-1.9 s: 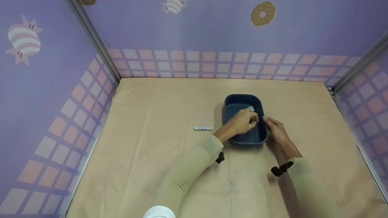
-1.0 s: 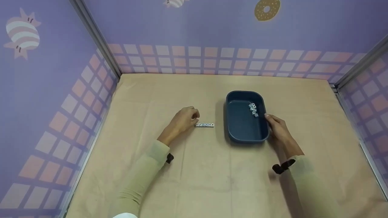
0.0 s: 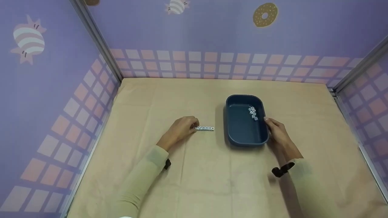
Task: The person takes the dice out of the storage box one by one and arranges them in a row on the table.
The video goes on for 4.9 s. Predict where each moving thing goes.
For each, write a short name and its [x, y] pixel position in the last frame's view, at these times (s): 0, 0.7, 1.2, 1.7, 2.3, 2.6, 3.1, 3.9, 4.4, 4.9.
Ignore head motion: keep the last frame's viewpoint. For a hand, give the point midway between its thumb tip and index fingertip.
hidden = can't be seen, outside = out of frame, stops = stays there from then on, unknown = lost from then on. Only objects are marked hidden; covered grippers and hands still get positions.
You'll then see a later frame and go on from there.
small white die: hidden hidden hidden hidden [255, 120] [255, 124] [258, 124] [196, 118] [191, 127] [191, 128]
left hand: [195, 127] [212, 118] [244, 111] [255, 114] [256, 118] [255, 122] [256, 120] [197, 116] [191, 125] [193, 126]

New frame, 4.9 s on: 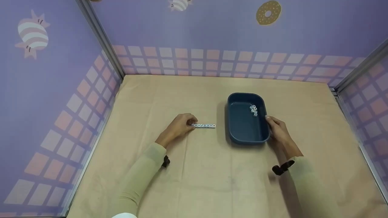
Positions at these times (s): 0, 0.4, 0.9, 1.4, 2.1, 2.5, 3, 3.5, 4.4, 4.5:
small white die: hidden hidden hidden hidden [256, 115] [254, 121] [258, 117] [226, 109] [190, 124] [190, 125]
left hand: [194, 123] [203, 120] [238, 107] [255, 109] [256, 115] [253, 120] [256, 114] [225, 108] [189, 121] [189, 122]

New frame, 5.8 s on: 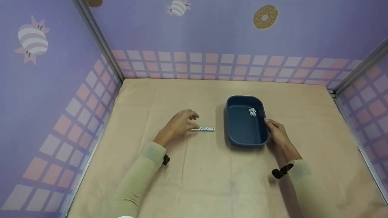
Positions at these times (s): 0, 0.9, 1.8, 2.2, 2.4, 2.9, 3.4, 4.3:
small white die: hidden hidden [251, 120] [256, 121] [250, 117] [203, 115] [186, 126] [185, 128]
left hand: [197, 120] [251, 108] [252, 118] [255, 118] [249, 114] [205, 113] [186, 124] [188, 127]

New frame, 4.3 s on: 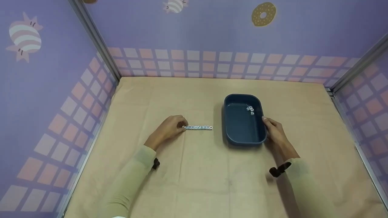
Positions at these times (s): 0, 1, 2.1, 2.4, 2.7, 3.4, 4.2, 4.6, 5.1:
small white die: hidden hidden [253, 113] [253, 113] [252, 115] [252, 117] [232, 107] [193, 111] [180, 126]
left hand: [185, 126] [223, 108] [251, 111] [252, 111] [253, 113] [252, 115] [230, 105] [193, 109] [179, 123]

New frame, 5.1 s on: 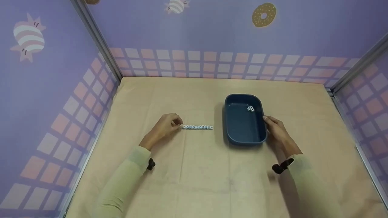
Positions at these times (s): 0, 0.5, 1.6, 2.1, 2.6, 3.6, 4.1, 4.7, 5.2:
small white die: hidden hidden hidden hidden hidden hidden [250, 118] [249, 107] [211, 112]
left hand: [180, 123] [181, 125] [184, 123] [216, 107] [248, 103] [251, 110] [249, 116] [247, 105] [209, 110]

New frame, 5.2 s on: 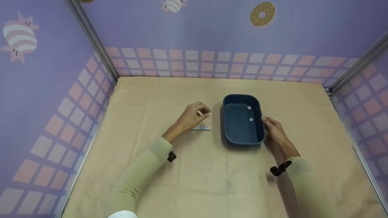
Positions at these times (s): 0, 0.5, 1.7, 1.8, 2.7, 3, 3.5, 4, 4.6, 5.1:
small white die: [209, 113] [178, 121] [176, 127] [176, 127] [176, 127] [176, 127] [176, 127] [176, 127] hidden hidden
small white die: [251, 119] [251, 119] [251, 119] [251, 119] [251, 119] [251, 119] [251, 119] [249, 123] [227, 112] [191, 119]
left hand: [207, 111] [179, 119] [179, 125] [182, 123] [245, 109] [251, 110] [252, 118] [250, 121] [226, 109] [189, 114]

